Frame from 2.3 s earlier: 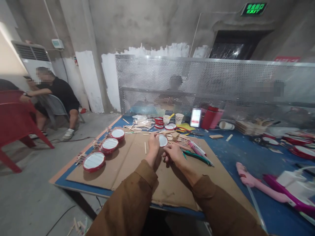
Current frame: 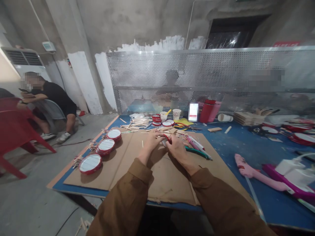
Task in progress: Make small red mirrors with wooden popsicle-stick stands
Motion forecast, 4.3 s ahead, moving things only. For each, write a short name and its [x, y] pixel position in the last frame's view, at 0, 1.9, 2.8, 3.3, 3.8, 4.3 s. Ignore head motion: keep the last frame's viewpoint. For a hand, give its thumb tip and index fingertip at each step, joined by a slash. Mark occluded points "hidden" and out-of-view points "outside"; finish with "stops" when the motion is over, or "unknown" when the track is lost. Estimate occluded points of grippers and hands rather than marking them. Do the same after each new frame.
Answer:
left hand: [164, 138]/[165, 137] [160, 132]/[161, 132] [162, 136]/[165, 133] [162, 136]/[166, 136] stops

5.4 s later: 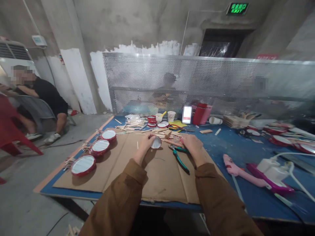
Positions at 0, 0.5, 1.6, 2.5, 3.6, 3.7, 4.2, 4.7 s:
small round red-rimmed mirror: [156, 143] [161, 147] [162, 149] [156, 141] [153, 137] [154, 138] [158, 142] [157, 144]
left hand: [155, 137]/[156, 137] [161, 139]/[161, 139] [165, 142]/[163, 142] [152, 136]/[154, 136] [151, 132]/[151, 133] [152, 133]/[153, 133] [158, 136]/[158, 136] [156, 138]/[158, 138]
right hand: [183, 138]/[185, 140] [170, 137]/[171, 140] [165, 138]/[166, 140] [160, 145]/[161, 149] [160, 139]/[161, 140] [159, 139]/[159, 140] [160, 141]/[161, 143] [178, 139]/[176, 139]

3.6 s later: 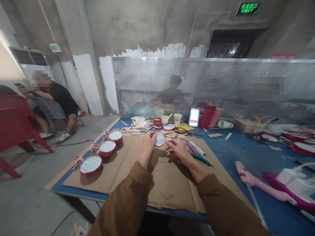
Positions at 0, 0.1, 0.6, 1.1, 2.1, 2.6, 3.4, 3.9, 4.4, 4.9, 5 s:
small round red-rimmed mirror: [159, 140] [161, 141] [164, 144] [163, 146] [164, 149] [165, 150] [165, 151] stops
left hand: [157, 134]/[157, 135] [158, 135]/[159, 135] [164, 138]/[165, 138] [162, 141]/[164, 140] [164, 143]/[166, 143] [165, 144]/[167, 144] [166, 144]/[168, 145] stops
right hand: [166, 141]/[167, 143] [165, 142]/[165, 143] [166, 144]/[168, 146] [184, 142]/[182, 143] [185, 142]/[183, 143] [186, 140]/[183, 142] [186, 140]/[183, 141] [194, 140]/[193, 139] [200, 143]/[200, 143] [196, 142]/[202, 145] [197, 142]/[201, 144]

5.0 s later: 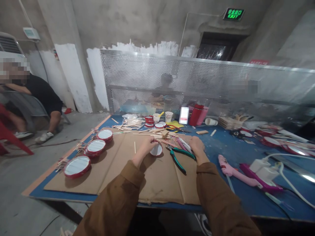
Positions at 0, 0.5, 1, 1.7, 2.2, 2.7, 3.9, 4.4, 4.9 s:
right hand: [186, 138]/[189, 140] [186, 137]/[190, 140] [185, 136]/[184, 137] [175, 136]/[173, 136] [179, 136]/[176, 136] unknown

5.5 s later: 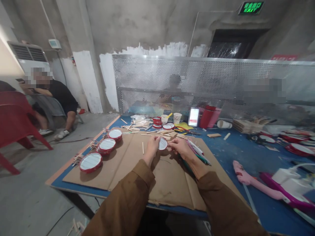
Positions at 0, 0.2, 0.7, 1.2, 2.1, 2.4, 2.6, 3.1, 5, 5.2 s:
small round red-rimmed mirror: [162, 144] [161, 142] [159, 141] [162, 145] [167, 145] [165, 144] [165, 144] [166, 144] [167, 140] [167, 141]
left hand: [160, 138]/[161, 139] [158, 137]/[160, 138] [157, 136]/[159, 137] [161, 139]/[162, 140] [166, 139]/[166, 138] [163, 135]/[164, 136] stops

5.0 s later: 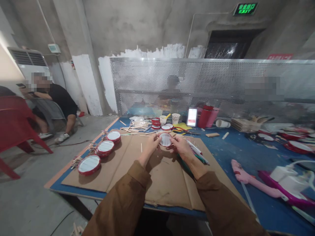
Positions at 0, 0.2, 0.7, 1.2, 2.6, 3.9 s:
left hand: [163, 137]/[162, 138] [163, 137]/[163, 138] [166, 142]/[166, 133] [166, 143]/[167, 135] [163, 145]/[167, 133] unknown

